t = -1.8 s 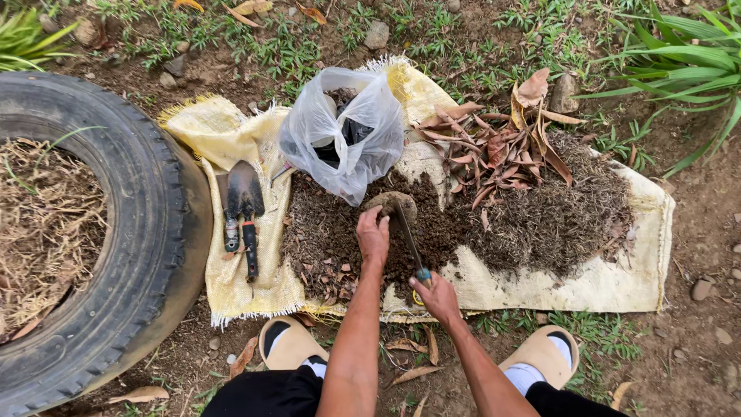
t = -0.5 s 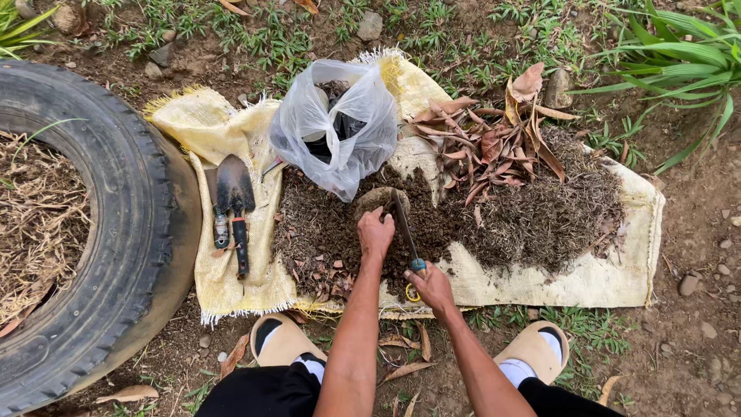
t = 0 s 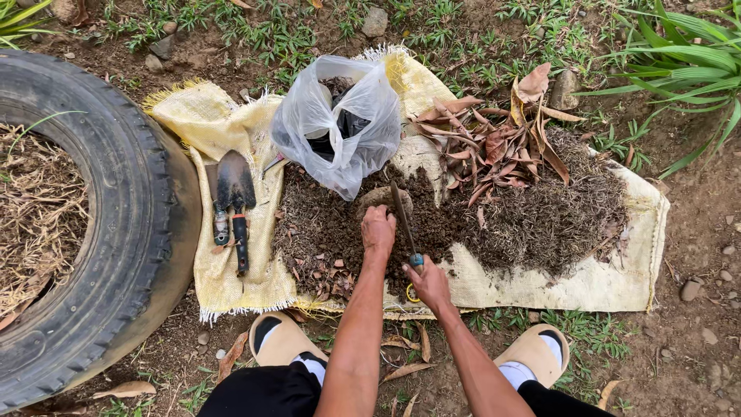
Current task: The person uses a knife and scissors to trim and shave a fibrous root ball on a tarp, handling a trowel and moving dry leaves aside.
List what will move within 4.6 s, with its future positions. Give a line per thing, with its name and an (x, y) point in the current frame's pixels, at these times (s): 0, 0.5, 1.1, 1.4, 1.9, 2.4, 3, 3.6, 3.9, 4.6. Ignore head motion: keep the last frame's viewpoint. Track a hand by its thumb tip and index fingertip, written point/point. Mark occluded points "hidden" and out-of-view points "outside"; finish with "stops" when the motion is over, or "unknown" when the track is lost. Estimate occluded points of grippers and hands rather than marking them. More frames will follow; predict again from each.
long knife with teal collar: (406, 231) (407, 236) (418, 223) (415, 228) (420, 222) (409, 236) (410, 242) (407, 239) (417, 228) (404, 230)

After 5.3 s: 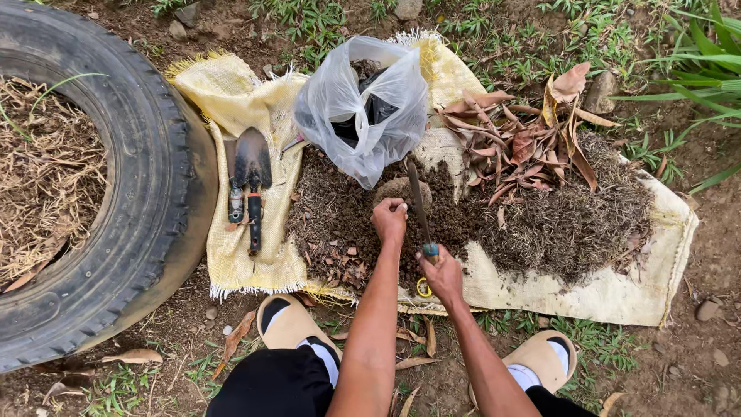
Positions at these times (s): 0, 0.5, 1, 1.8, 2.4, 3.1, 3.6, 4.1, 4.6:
long knife with teal collar: (423, 221) (419, 217) (425, 229) (417, 230) (454, 221) (476, 220) (461, 216) (398, 211) (426, 164)
pile of loose dark soil: (351, 222) (351, 222) (351, 222) (351, 222) (366, 224) (370, 220) (362, 216) (366, 221) (377, 221)
left hand: (404, 205)/(401, 202) (403, 205)/(401, 201) (400, 206)/(397, 199) (399, 207)/(395, 201) (444, 229)/(436, 208) (447, 252)/(472, 222) (435, 203)/(440, 190) (353, 186)/(348, 164) (367, 183)/(363, 173)
right hand: (419, 256)/(426, 262) (418, 251)/(424, 258) (420, 262)/(427, 268) (418, 265)/(427, 274) (452, 253)/(459, 240) (470, 256)/(480, 244) (457, 251)/(464, 241) (407, 248)/(411, 234) (420, 209)/(431, 184)

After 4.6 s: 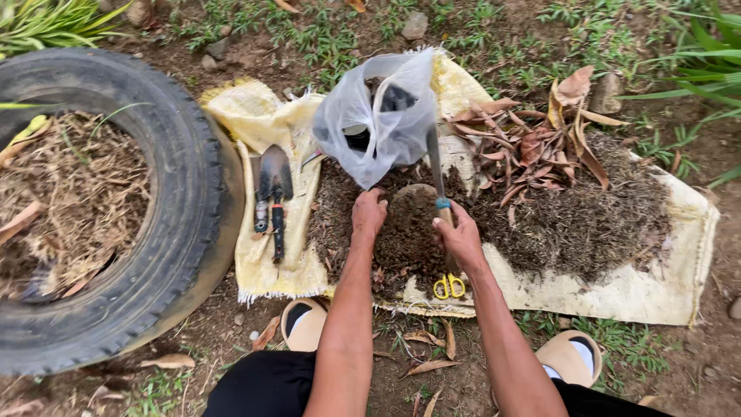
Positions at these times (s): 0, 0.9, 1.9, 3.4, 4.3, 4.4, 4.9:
long knife with teal collar: (439, 181) (509, 234) (443, 209) (498, 244) (431, 226) stops
left hand: (386, 201)/(381, 191) (502, 237)/(490, 218) (374, 194)/(373, 176) (471, 277)/(488, 241) (380, 210)/(369, 196) (363, 214)/(348, 199) (364, 241)/(346, 225)
right hand: (434, 222)/(445, 199) (502, 270)/(518, 255) (444, 251)/(451, 230) (502, 285)/(512, 266) (443, 263)/(442, 246) (435, 265)/(435, 246) (441, 268)/(441, 247)

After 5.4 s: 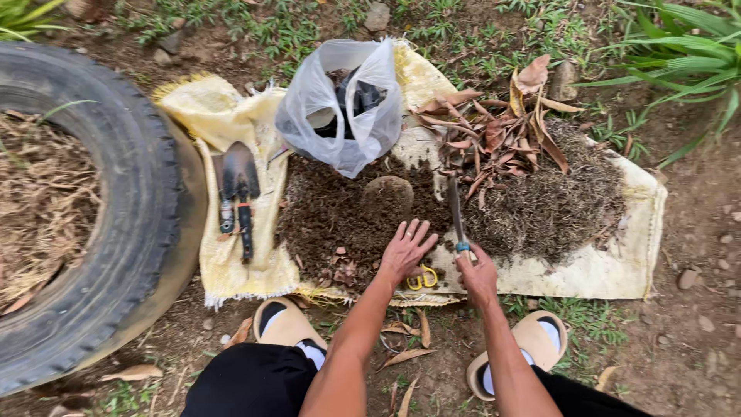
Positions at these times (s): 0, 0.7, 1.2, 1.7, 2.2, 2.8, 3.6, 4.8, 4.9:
long knife with teal collar: (457, 221) (466, 228) (463, 231) (432, 207) (436, 201) (467, 228) (463, 229) (476, 231) (482, 236)
pile of loose dark soil: (350, 224) (355, 221) (353, 227) (367, 226) (363, 220) (359, 222) (354, 225) stops
left hand: (424, 273)/(433, 236) (450, 203)/(443, 185) (447, 237)/(443, 231) (363, 185)/(357, 181) (320, 174)/(312, 168) (452, 265)/(457, 236) (436, 239)/(442, 234) (427, 267)/(430, 235) (425, 278)/(438, 246)
right hand: (457, 257)/(463, 244) (467, 261)/(472, 256) (462, 263)/(465, 257) (427, 237)/(427, 236) (433, 233)/(432, 231) (465, 255)/(463, 256) (458, 255)/(457, 255) (456, 262)/(462, 265) (463, 269)/(468, 271)

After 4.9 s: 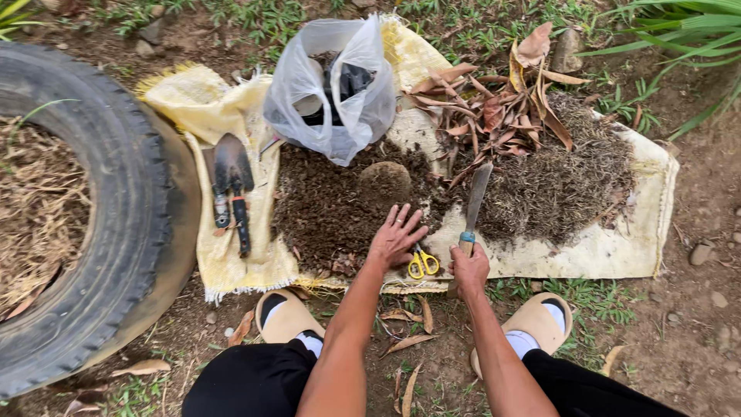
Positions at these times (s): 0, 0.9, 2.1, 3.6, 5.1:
long knife with teal collar: (472, 212) (434, 226) (477, 202) (446, 181) (432, 169)
yellow-handled scissors: (421, 261) (427, 254) (462, 217) (443, 220) (443, 220)
pile of loose dark soil: (340, 211) (353, 196) (349, 194) (313, 209) (313, 195)
left hand: (414, 258)/(426, 224) (409, 253)/(426, 224) (444, 224)/(445, 195) (411, 257)/(414, 222) (358, 171)/(353, 178)
right hand: (453, 247)/(458, 249) (428, 268)/(442, 261) (463, 239)/(471, 241) (426, 223)/(436, 220) (406, 200)/(418, 194)

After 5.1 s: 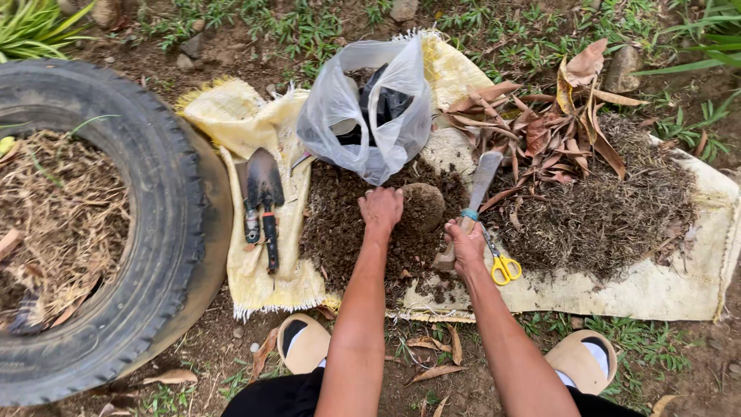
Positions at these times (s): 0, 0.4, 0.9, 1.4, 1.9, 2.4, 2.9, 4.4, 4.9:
long knife with teal collar: (477, 195) (465, 191) (526, 195) (472, 220) (445, 221) (445, 218) (444, 221) (596, 274) (593, 260)
round brown fibrous root ball: (420, 207) (421, 206) (465, 210) (457, 203) stops
pile of loose dark soil: (350, 232) (350, 232) (350, 232) (364, 227) (354, 223) (354, 220) (359, 216) (384, 220) (384, 220)
left hand: (399, 191)/(391, 197) (398, 185)/(395, 191) (447, 188)/(441, 186) (412, 274)/(419, 238) (376, 262)/(400, 256) (411, 254)/(415, 229) (387, 245)/(381, 221) (560, 255)/(593, 248) (549, 245)/(573, 221)
right hand: (447, 225)/(460, 219) (433, 218)/(447, 207) (489, 217)/(503, 210) (454, 259)/(463, 253) (434, 262)/(440, 254) (430, 258)/(440, 249) (435, 263)/(442, 252) (553, 293)/(566, 291) (548, 280)/(559, 278)

